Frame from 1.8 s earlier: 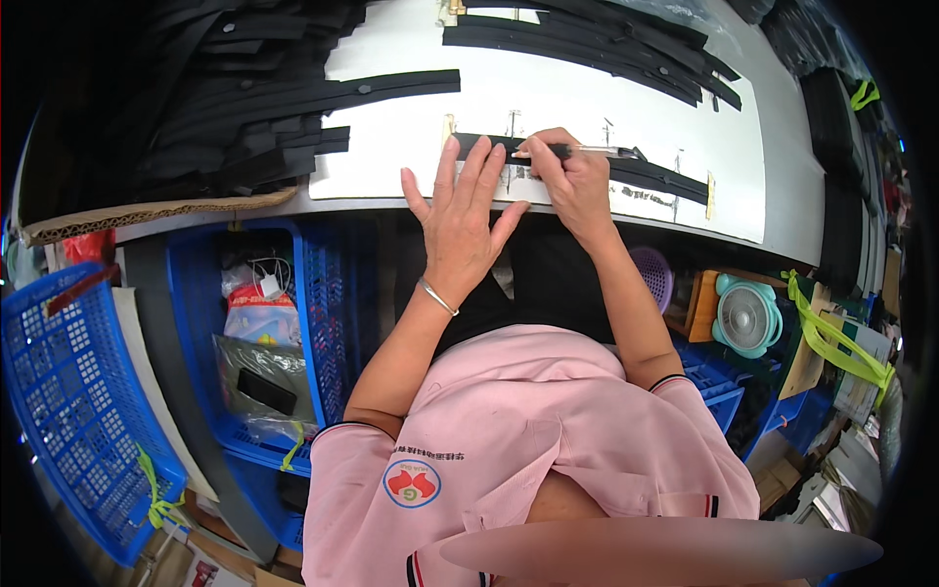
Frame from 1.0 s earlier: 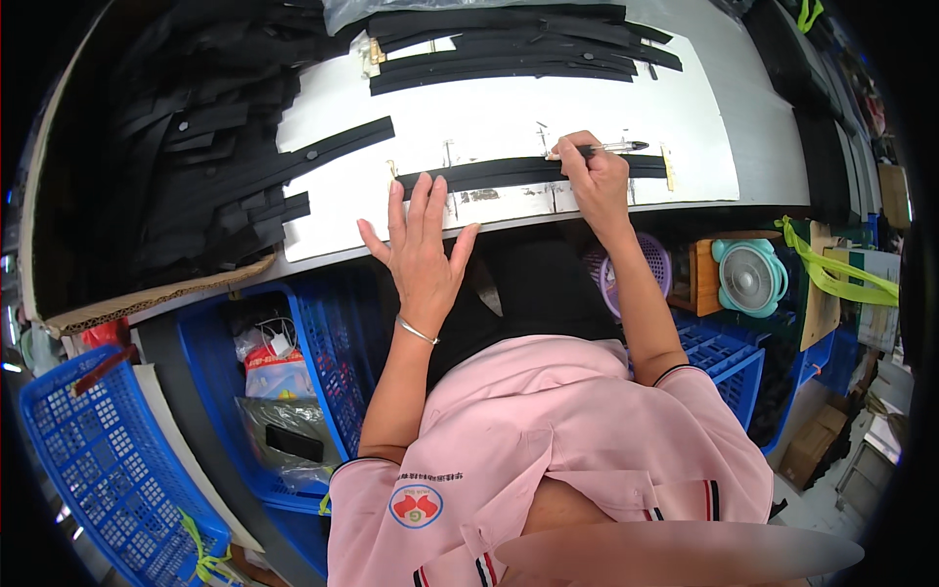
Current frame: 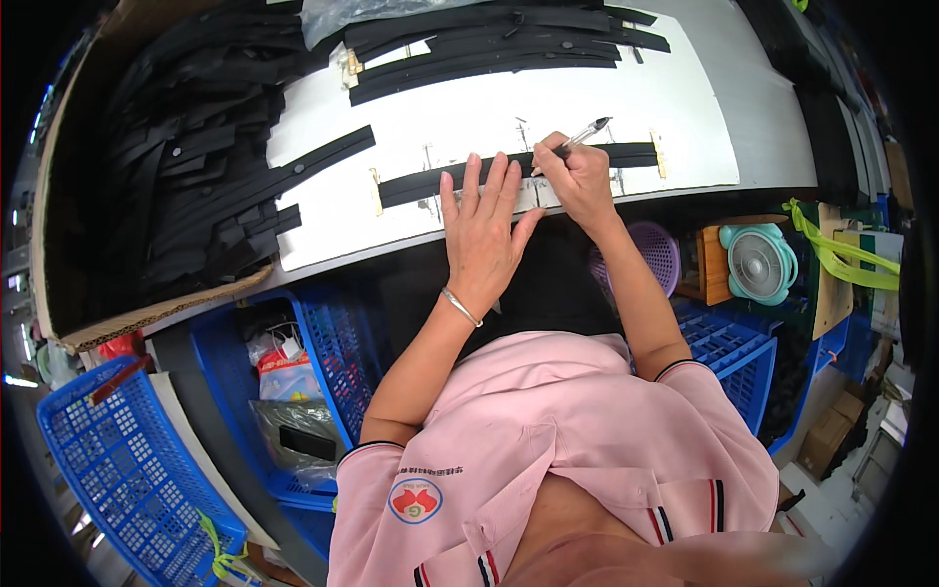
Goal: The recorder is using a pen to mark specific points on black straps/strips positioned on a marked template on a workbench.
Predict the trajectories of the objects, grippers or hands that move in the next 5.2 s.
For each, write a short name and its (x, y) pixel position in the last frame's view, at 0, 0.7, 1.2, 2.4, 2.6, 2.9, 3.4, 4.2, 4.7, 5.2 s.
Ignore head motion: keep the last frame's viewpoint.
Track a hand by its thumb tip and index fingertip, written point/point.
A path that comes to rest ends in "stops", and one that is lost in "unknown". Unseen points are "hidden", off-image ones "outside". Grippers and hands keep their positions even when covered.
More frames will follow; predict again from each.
pen with black grip: (572, 144) (669, 138) (656, 146) (654, 152) (628, 159) (615, 118) (574, 217) (651, 193) (640, 204) (652, 213)
black zipper strip: (518, 166) (523, 165) (526, 172) (513, 167) (508, 147) (495, 72) (507, 77) stops
black zipper strip: (258, 186) (258, 186) (258, 186) (258, 186) (257, 192) (262, 195) (430, 172) (522, 147) (523, 157) (512, 173)
left hand: (536, 214)/(515, 168) (520, 212)/(509, 168) (595, 169)/(598, 155) (375, 165)/(365, 136) (343, 156)/(332, 145) (353, 139)/(345, 139) (534, 180)/(534, 156) (469, 203)/(440, 162) (456, 233)/(428, 186) (464, 240)/(430, 193)
right hand: (536, 147)/(536, 156) (635, 127)/(625, 141) (626, 137)/(616, 151) (628, 138)/(620, 133) (591, 145)/(607, 130) (592, 95)/(605, 85) (550, 189)/(555, 163) (629, 181)/(636, 157) (619, 184)/(631, 160) (637, 188)/(645, 167)

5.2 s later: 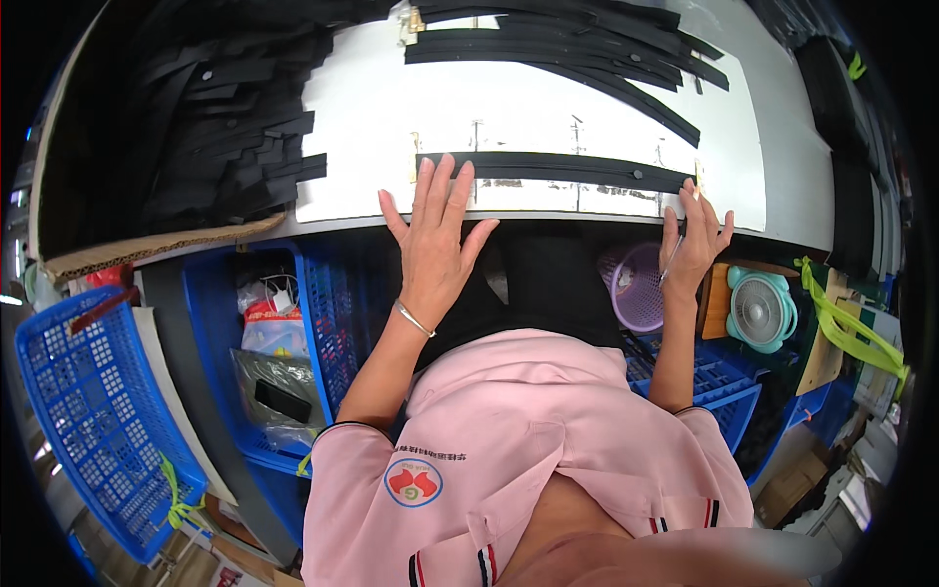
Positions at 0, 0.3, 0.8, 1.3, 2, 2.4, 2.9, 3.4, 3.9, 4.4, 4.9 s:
pen with black grip: (679, 238) (687, 230) (689, 220) (553, 149) (539, 153) (551, 158) (639, 147) (635, 149) (630, 148) (626, 150) (621, 152)
right hand: (670, 210)/(683, 193) (677, 208)/(686, 189) (672, 180)/(675, 159) (500, 142)/(502, 141) (491, 155)/(497, 159) (502, 157)/(502, 158) (592, 144)/(593, 149) (589, 144)/(592, 150) (583, 144)/(589, 153) (581, 147)/(587, 155) (576, 163)/(589, 173)

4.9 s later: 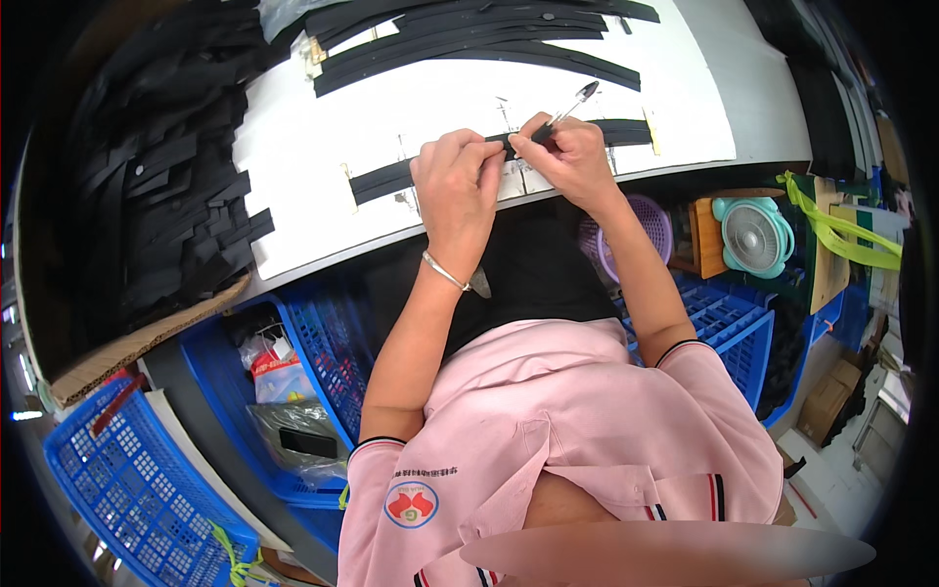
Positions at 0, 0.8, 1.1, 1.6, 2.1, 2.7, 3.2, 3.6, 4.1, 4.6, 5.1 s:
pen with black grip: (558, 119) (643, 108) (632, 108) (623, 100) (668, 125) (668, 119) (668, 121) (667, 122) (571, 102) (456, 165) (537, 157)
black zipper strip: (481, 51) (481, 51) (481, 51) (481, 51) (481, 51) (481, 51) (481, 51) (481, 51) (494, 40) (483, 24) hidden
black zipper strip: (502, 147) (497, 154) (495, 152) (487, 145) (490, 98) (495, 80) (495, 80) (495, 80) (495, 77) (474, 47) (474, 47)
black zipper strip: hidden hidden hidden hidden hidden hidden (188, 219) (223, 184) (270, 188) (273, 179) (376, 111)
black zipper strip: hidden hidden hidden hidden hidden hidden hidden hidden (253, 169) (260, 141) (260, 141)
left hand: (497, 157)/(495, 151) (574, 147)/(573, 134) (584, 146)/(583, 136) (581, 139)/(579, 131) (531, 113)/(553, 80) (200, 187)/(182, 184) (180, 196)/(158, 212) (213, 180)/(202, 183) (226, 180)/(204, 194) (309, 182)/(278, 164) (407, 161)/(365, 123)
right hand: (513, 144)/(531, 149) (604, 109)/(604, 118) (598, 109)/(601, 116) (594, 117)/(599, 123) (624, 118)/(622, 124) (627, 115)/(624, 122) (626, 116)/(624, 120) (625, 118)/(624, 122) (575, 77)/(560, 47) (440, 144)/(430, 114) (519, 139)/(522, 115)

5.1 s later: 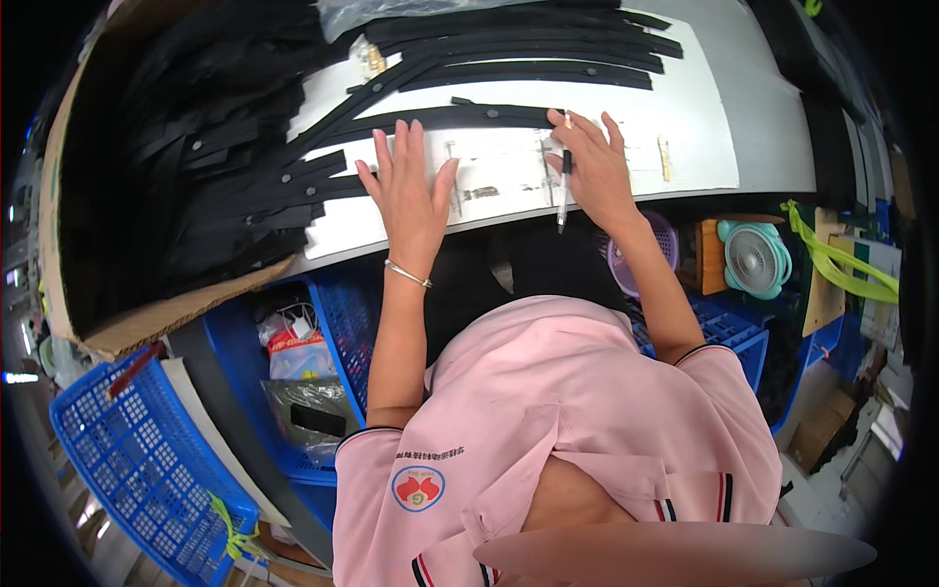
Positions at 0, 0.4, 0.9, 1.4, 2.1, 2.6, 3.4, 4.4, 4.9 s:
pen with black grip: (565, 173) (641, 208) (660, 217) (620, 171) (515, 151) (512, 156) (601, 147) (586, 151) (672, 145)
black zipper strip: (428, 117) (525, 152) (533, 166) (526, 168) hidden hidden (530, 165) (537, 165) (545, 165)
left hand: (453, 165)/(418, 127) (520, 196)/(500, 145) (496, 224)/(460, 176) (480, 222)/(442, 179) unknown
right hand: (550, 156)/(555, 135) (627, 186)/(638, 172) (650, 190)/(657, 177) (575, 163)/(564, 157) (471, 163)/(472, 159) (470, 175)/(475, 177) (559, 146)/(557, 149) (550, 161)/(554, 167) (637, 140)/(629, 145)

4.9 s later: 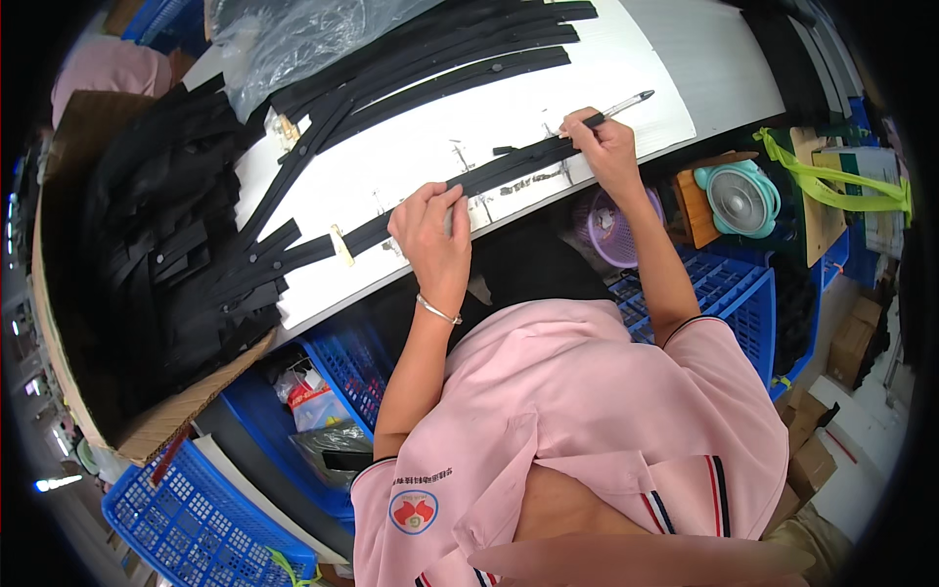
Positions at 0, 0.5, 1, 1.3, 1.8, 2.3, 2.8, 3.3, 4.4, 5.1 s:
pen with black grip: (606, 114) (591, 122) (589, 124) (607, 123) (556, 133) (584, 164) (604, 196) (584, 181) (444, 189) (536, 144)
black zipper strip: (475, 181) (474, 181) (472, 182) (469, 184) (439, 169) (441, 96) stops
black zipper strip: (266, 208) (266, 208) (266, 208) (266, 208) (251, 236) (399, 197) (467, 188) (460, 191) stops
left hand: (459, 204)/(457, 195) (541, 161)/(538, 151) (540, 160)/(537, 150) (509, 155)/(500, 135) (304, 157)/(293, 147) (485, 185)/(467, 152) (484, 233)/(436, 193) (432, 253)/(375, 227) stops
right hand: (567, 121)/(561, 128) (553, 129)/(552, 133) (554, 139)/(557, 144) (566, 134)/(563, 141) (518, 129)/(533, 103) (542, 137)/(550, 116) (585, 171)/(591, 147) (542, 164)/(536, 149) (405, 215)/(417, 216) (487, 156)/(489, 161)

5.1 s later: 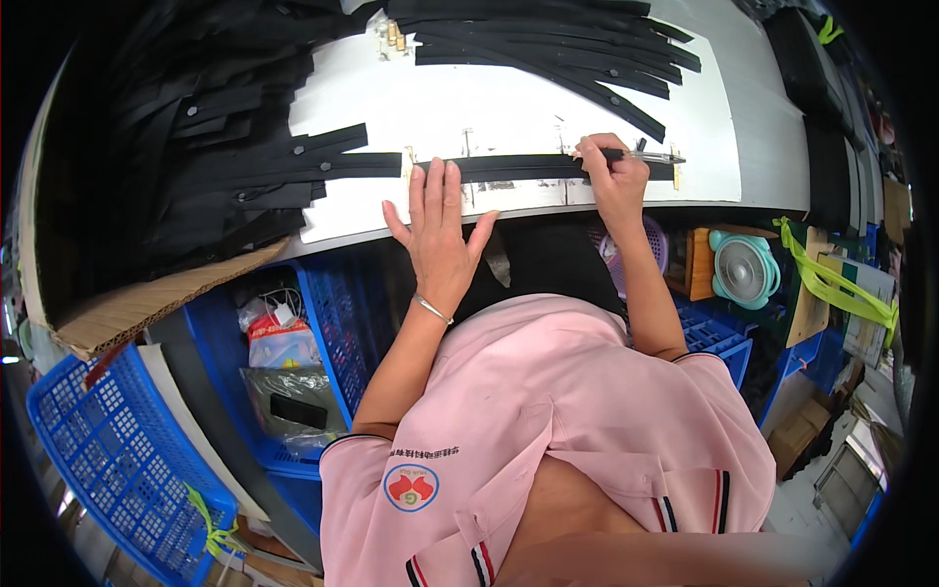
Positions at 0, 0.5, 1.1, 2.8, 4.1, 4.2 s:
pen with black grip: (627, 154) (613, 156) (607, 161) (676, 169) (708, 153) (710, 148)
left hand: (494, 216)/(451, 169) (568, 226)/(546, 168) (557, 216)/(548, 170) (623, 179)/(621, 164) (336, 300)/(332, 295) (295, 345)/(286, 345)
right hand: (580, 145)/(577, 150) (571, 149)/(570, 153) (568, 160)/(569, 168) (644, 153)/(637, 156) (684, 142)/(675, 142) (687, 136)/(678, 137)

